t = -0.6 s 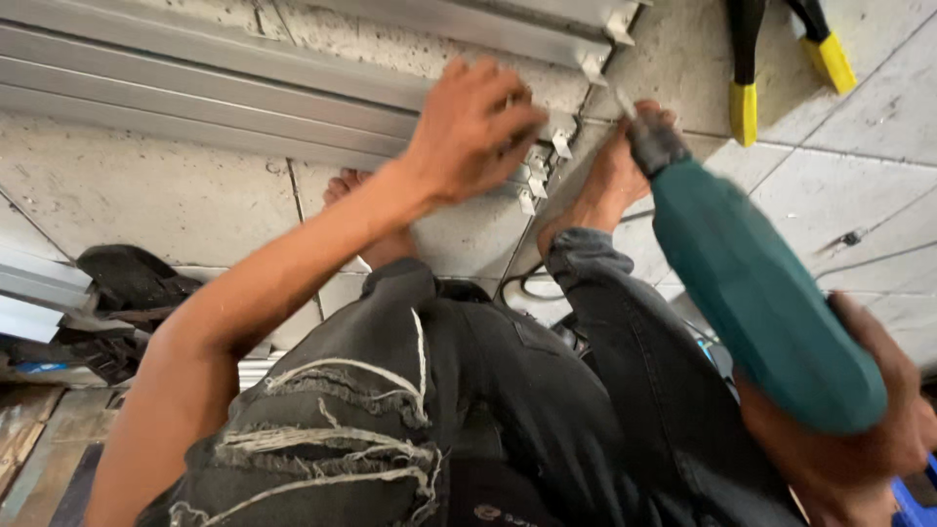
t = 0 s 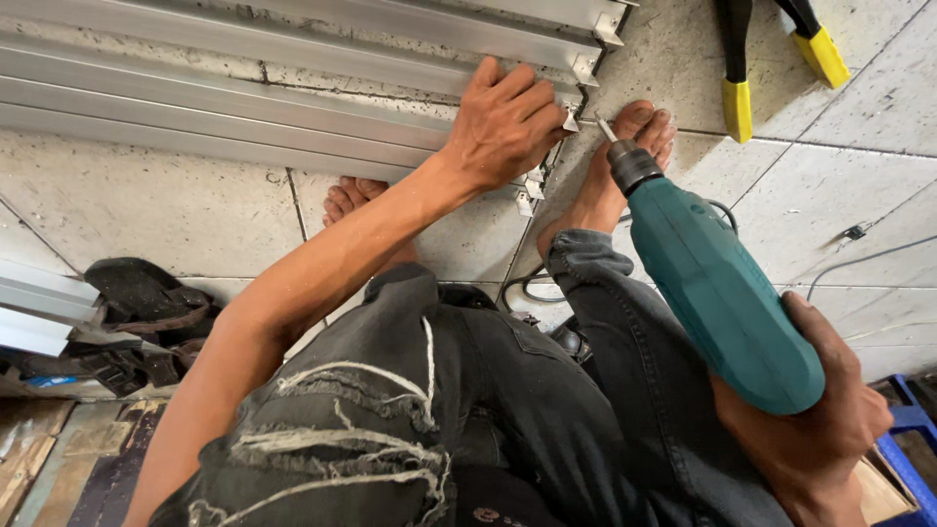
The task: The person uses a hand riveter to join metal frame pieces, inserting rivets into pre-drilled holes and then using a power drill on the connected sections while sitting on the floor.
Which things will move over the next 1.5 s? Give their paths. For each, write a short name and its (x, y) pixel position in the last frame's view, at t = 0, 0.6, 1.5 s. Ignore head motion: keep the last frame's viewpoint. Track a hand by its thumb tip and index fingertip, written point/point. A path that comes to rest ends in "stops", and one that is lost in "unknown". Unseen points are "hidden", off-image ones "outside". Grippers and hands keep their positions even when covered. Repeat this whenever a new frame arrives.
teal power drill: (714, 285) (704, 281) (668, 240)
left hand: (567, 111)/(545, 120) (555, 103)/(539, 121) (544, 101)/(540, 114)
right hand: (730, 331)/(803, 303) (716, 334)/(790, 295) (691, 331)/(749, 251)

